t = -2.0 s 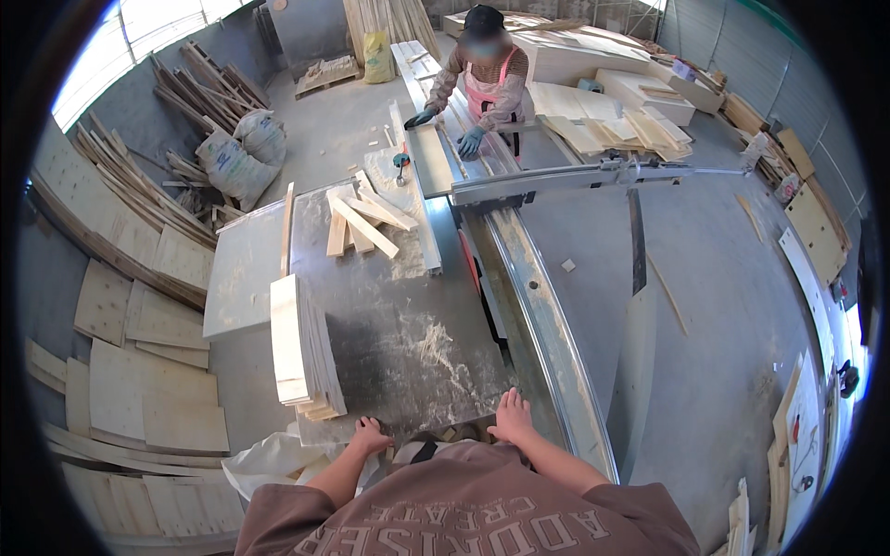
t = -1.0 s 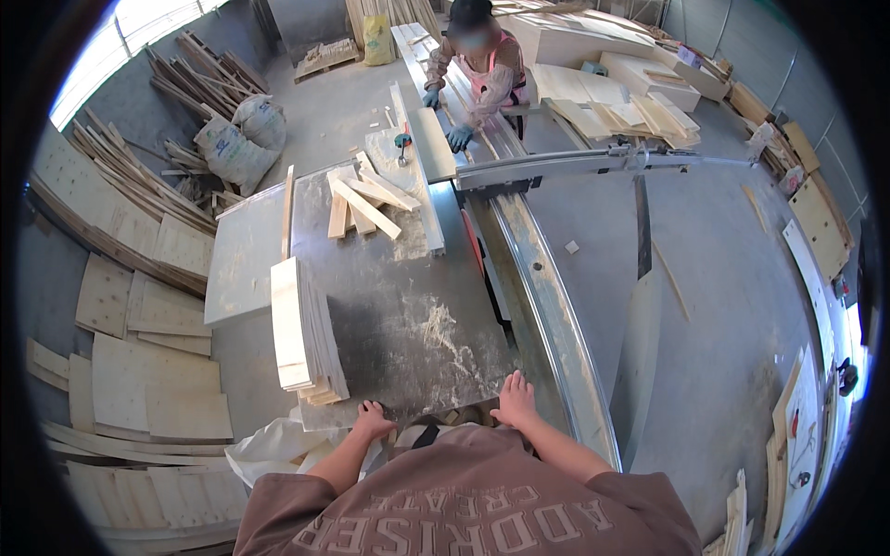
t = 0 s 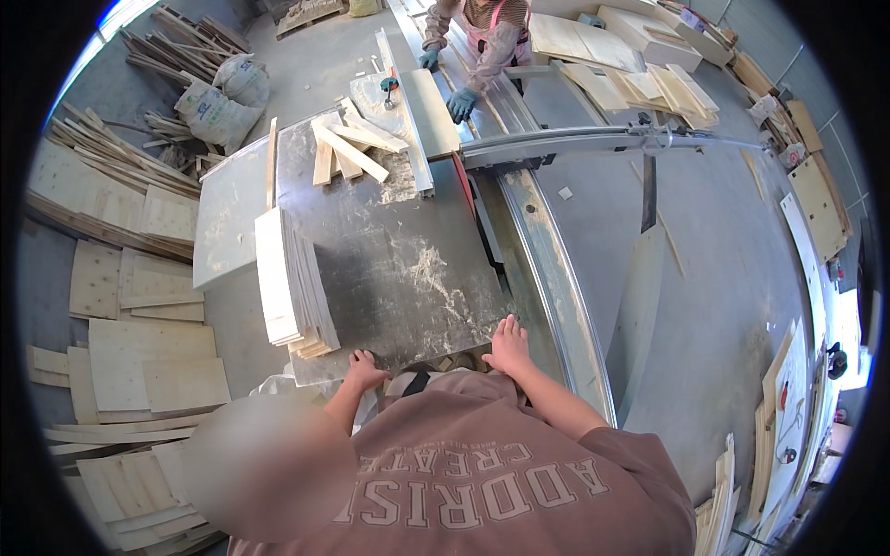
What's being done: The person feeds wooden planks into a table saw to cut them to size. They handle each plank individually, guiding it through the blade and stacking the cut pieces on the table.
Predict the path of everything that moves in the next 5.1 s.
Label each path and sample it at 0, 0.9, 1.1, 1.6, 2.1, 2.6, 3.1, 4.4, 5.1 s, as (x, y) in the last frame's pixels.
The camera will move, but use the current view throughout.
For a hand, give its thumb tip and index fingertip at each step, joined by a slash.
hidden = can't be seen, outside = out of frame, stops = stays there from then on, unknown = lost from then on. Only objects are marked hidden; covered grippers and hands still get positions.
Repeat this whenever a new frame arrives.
long plywood plank: (431, 111) (431, 111) (431, 111) (431, 111) (431, 111) (431, 111) (431, 111) (443, 114) (450, 118)
left hand: (390, 377)/(365, 353) (424, 304)/(426, 299) (379, 527)/(418, 485) outside/(560, 487) outside/(543, 529) (405, 317)/(390, 307) (406, 315)/(386, 298) (412, 315)/(394, 301) (421, 308)/(402, 292)
right hand: (484, 357)/(506, 319) (491, 334)/(496, 326) (489, 338)/(495, 326) (481, 339)/(489, 329) (483, 340)/(491, 328) (478, 320)/(489, 317) (460, 261)/(479, 246) (464, 270)/(479, 246) (468, 279)/(489, 255)

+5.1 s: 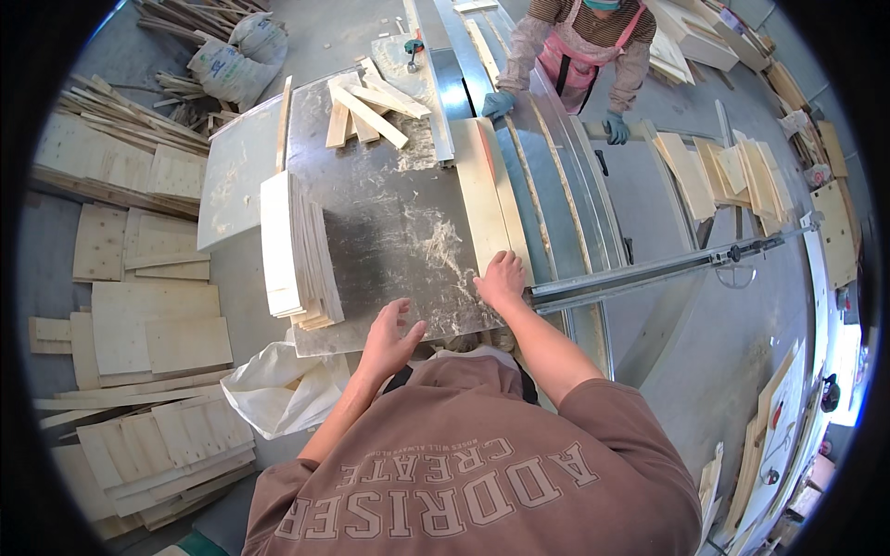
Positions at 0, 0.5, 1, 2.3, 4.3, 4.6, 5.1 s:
long plywood plank: (478, 197) (479, 200) (482, 206) (481, 326) (343, 313) stops
left hand: (422, 325)/(405, 300) (422, 325)/(405, 300) (423, 328)/(407, 302) (453, 355)/(440, 327) (404, 380)/(390, 340) stops
right hand: (479, 279)/(506, 255) (479, 278)/(512, 255) (482, 286)/(513, 264) (526, 385)/(552, 353) (436, 376)/(449, 367) stops

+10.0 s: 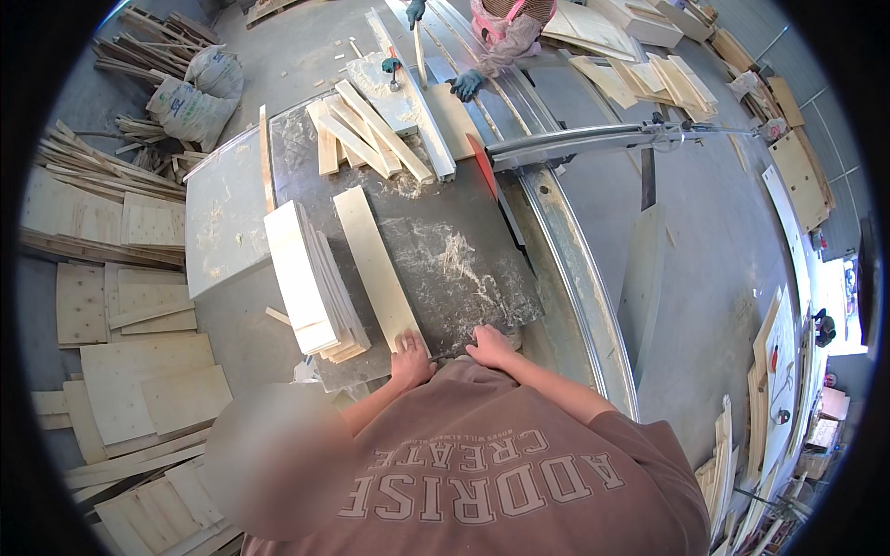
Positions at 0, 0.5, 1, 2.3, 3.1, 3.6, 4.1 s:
shorter plywood plank: (453, 121) (453, 121) (453, 121) (453, 121) (453, 121) (453, 121) (481, 124)
left hand: (434, 368)/(412, 331) (434, 366)/(411, 329) (434, 363)/(410, 327) (436, 355)/(410, 321) (434, 350)/(410, 317) (430, 349)/(411, 319) (428, 358)/(409, 326)
right hand: (468, 348)/(477, 338) (468, 345)/(477, 336) (468, 340)/(477, 331) (471, 324)/(481, 312) (472, 314)/(481, 300) (467, 269)/(481, 253) (478, 237)/(506, 218)

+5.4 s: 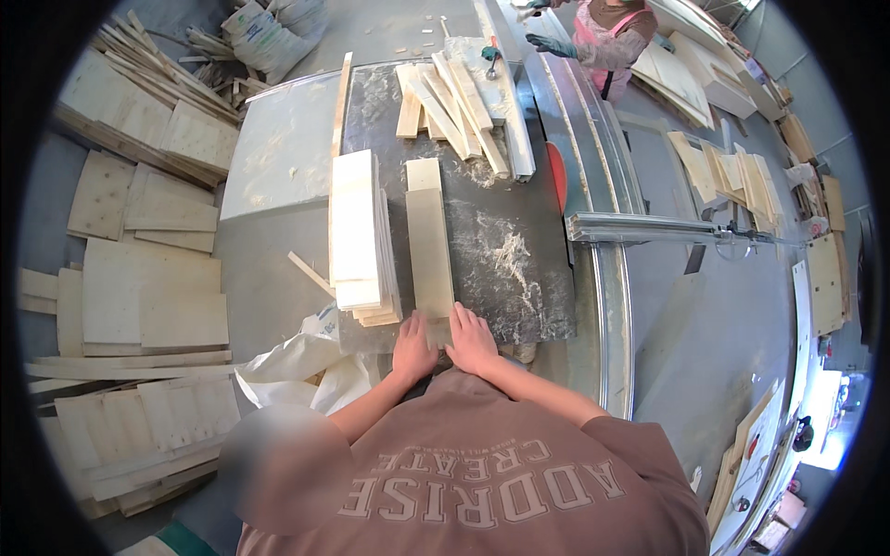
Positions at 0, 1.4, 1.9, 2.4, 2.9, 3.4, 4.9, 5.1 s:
right hand: (448, 346)/(455, 309) (445, 350)/(447, 325) stops

